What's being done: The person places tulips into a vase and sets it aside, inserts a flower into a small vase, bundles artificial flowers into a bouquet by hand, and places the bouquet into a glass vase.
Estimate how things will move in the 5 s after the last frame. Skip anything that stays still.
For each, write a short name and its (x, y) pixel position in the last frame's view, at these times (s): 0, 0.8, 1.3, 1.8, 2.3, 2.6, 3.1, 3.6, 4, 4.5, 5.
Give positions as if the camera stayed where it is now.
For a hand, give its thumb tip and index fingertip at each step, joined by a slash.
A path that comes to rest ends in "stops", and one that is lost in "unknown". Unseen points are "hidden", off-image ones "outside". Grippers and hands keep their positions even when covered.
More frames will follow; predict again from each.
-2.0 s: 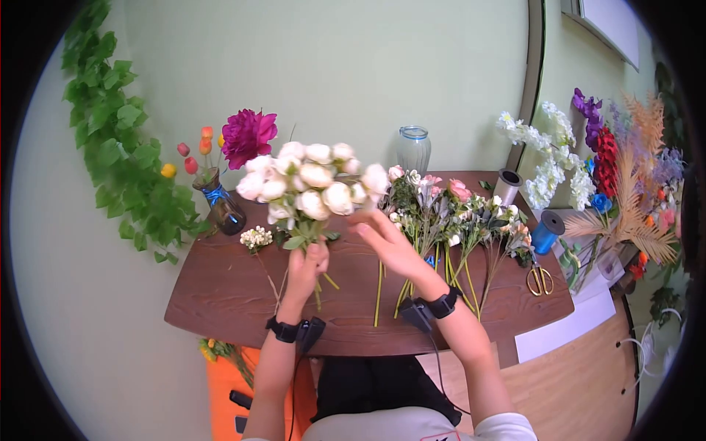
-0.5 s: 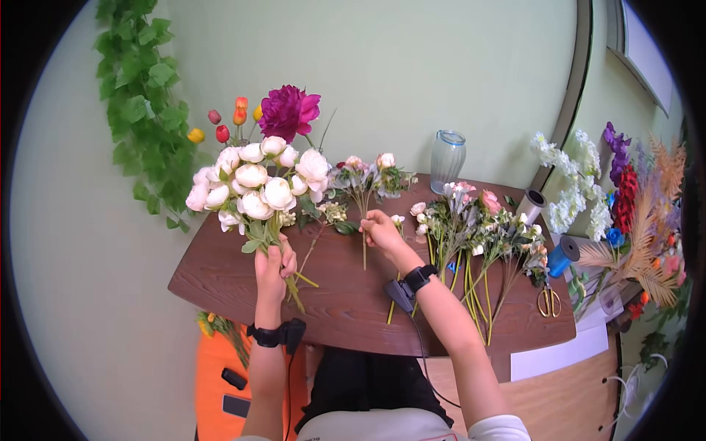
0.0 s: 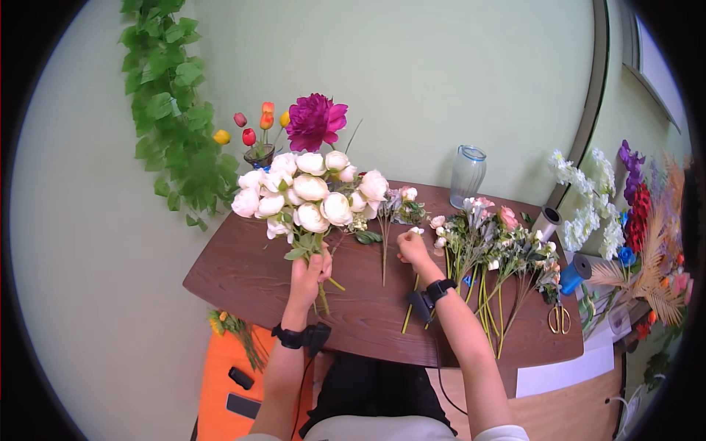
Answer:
white and blush peony bouquet: (310, 202) (342, 198) (326, 199) (310, 199) (315, 199) (324, 200) (347, 201) (345, 203) (348, 204) (341, 205) (352, 206)
pink rose sprig with grey foliage: (485, 224) (487, 230) (495, 207) (384, 185) (367, 215) (372, 235) stops
small white bud stem: hidden hidden hidden (466, 241) (466, 241) (466, 241) (464, 241) (467, 223) (417, 233) (415, 257) (415, 257)
left hand: (313, 253)/(325, 246) (345, 254)/(354, 248) (332, 253)/(343, 248) (317, 255)/(330, 250) (321, 256)/(333, 250) (329, 258)/(340, 253) (347, 257)/(358, 253) (348, 259)/(358, 255) (351, 261)/(360, 256) (345, 261)/(355, 257) (354, 263)/(363, 259)
right hand: (396, 236)/(395, 240) (468, 266)/(473, 275) (477, 243)/(477, 252) (372, 232)/(374, 241) (348, 253)/(353, 264) (403, 256)/(405, 261) (459, 262)/(466, 263) (461, 243)/(464, 247) (403, 256)/(406, 261) (423, 264)/(421, 270) (451, 273)/(456, 286)

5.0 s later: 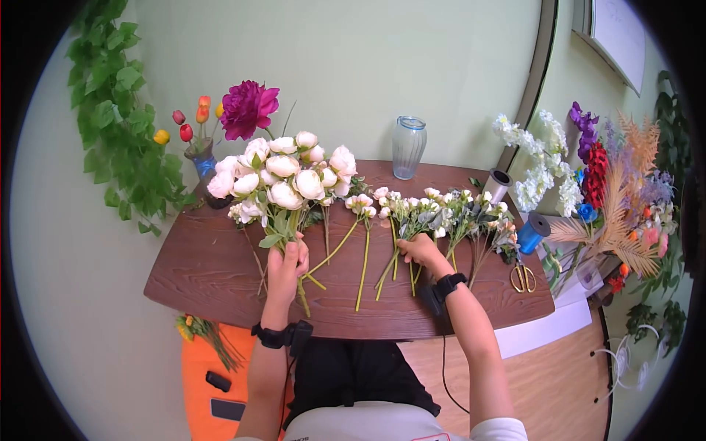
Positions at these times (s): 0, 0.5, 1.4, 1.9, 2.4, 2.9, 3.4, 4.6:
white and blush peony bouquet: (282, 183) (282, 184) (284, 172) (298, 180) (283, 187) (261, 191) hidden hidden
white rosebud bunch with greenery: (420, 218) (419, 198) (389, 190) (340, 218) (376, 197) (405, 215) hidden hidden
left hand: (290, 240)/(300, 236) (289, 241)/(300, 236) (310, 223)/(296, 207) (319, 241)/(314, 231) (313, 226)/(311, 216) (302, 220)/(299, 219) unknown
right hand: (399, 242)/(407, 256) (404, 220)/(404, 227) (369, 226)/(369, 221) (333, 245)/(338, 245) (357, 232)/(360, 229) (390, 229)/(389, 215) unknown

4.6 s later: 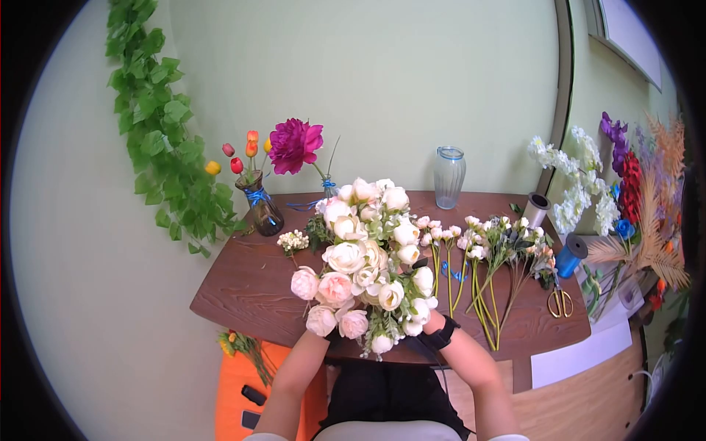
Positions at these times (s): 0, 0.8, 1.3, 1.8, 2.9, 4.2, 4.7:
white and blush peony bouquet: hidden hidden hidden (382, 246) (366, 240) (384, 223) (385, 216)

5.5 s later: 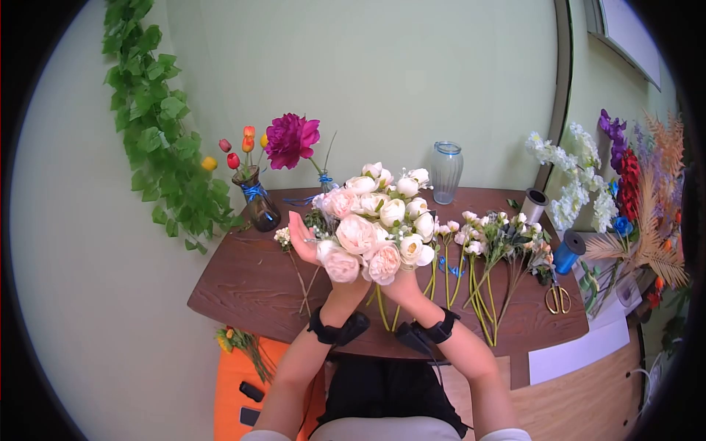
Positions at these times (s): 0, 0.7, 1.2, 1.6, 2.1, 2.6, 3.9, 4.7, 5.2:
white and blush peony bouquet: (359, 226) (345, 242) (332, 238) (339, 246) (341, 256) (332, 241) (326, 243) (324, 241) hidden
white rosebud bunch with greenery: (406, 218) (386, 229) (369, 221) (376, 248) (374, 264) (368, 235) hidden hidden hidden
left hand: (378, 259)/(369, 240) (360, 279)/(359, 262) (357, 277)/(355, 260) (345, 292)/(343, 274) (342, 278)/(340, 258) (346, 270)/(344, 250) unknown
right hand: (366, 264)/(368, 245) (367, 281)/(361, 262) (363, 288)/(361, 239) (373, 286)/(370, 260) (374, 291)/(367, 260) (367, 286)/(364, 251) (377, 277)/(392, 228) (402, 259)/(407, 218) (401, 254)/(411, 215)

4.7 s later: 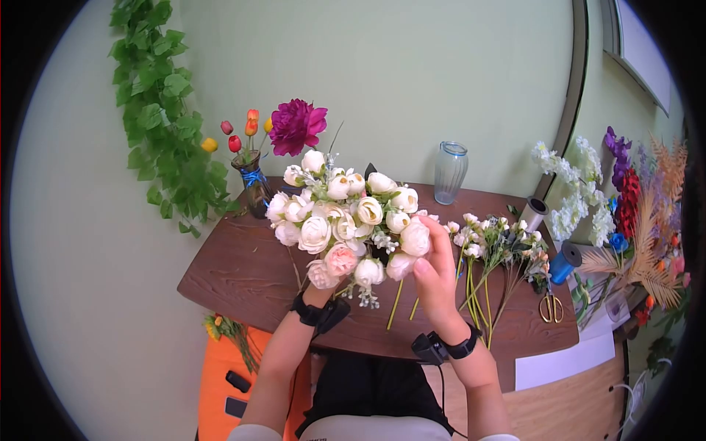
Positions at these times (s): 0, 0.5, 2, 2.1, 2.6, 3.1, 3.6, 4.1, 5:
white and blush peony bouquet: (333, 234) hidden (350, 216) (352, 215) (353, 220) (354, 225) (363, 235) (350, 244) (355, 253)
white rosebud bunch with greenery: hidden hidden (411, 193) (414, 195) (385, 179) (368, 178) (380, 188) (382, 196) (375, 204)
right hand: (415, 259)/(421, 216) (413, 253)/(425, 214) (398, 226)/(397, 231) (406, 224)/(404, 226) (407, 251)/(400, 240) (396, 241)/(392, 232) (397, 253)/(396, 237) (407, 265)/(412, 254) (391, 294)/(427, 222)

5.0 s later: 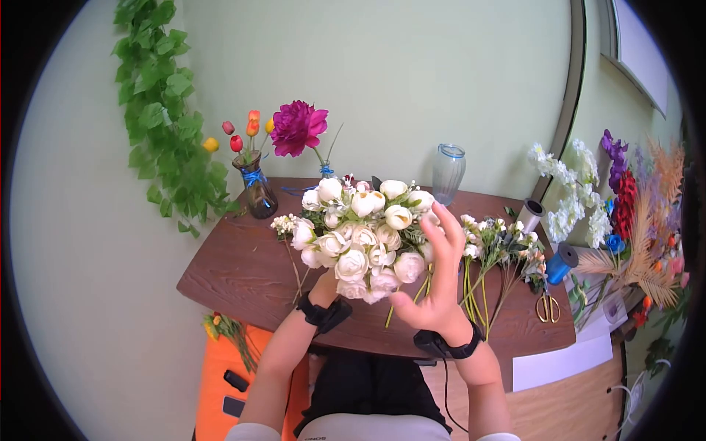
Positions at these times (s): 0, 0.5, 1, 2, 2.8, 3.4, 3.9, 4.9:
white and blush peony bouquet: (355, 251) (357, 242) (376, 238) (337, 244) (333, 239) (337, 251) (325, 242) (313, 234)
white rosebud bunch with greenery: (375, 204) (378, 203) (386, 214) (414, 214) (433, 208) (451, 199) (422, 212) (389, 241)
left hand: (381, 274)/(384, 251) (393, 242)/(394, 220) (395, 242)/(396, 221) (385, 253)/(386, 225) (373, 248)/(376, 228) (387, 259)/(388, 260) (375, 262)/(374, 264) (363, 260)/(363, 258)
right hand: (391, 288)/(425, 219) (369, 285)/(359, 247) (372, 273)/(366, 261) (402, 258)/(403, 240) (429, 240)/(419, 231) (436, 223)/(435, 213) (409, 229)/(407, 225) (426, 255)/(432, 252)

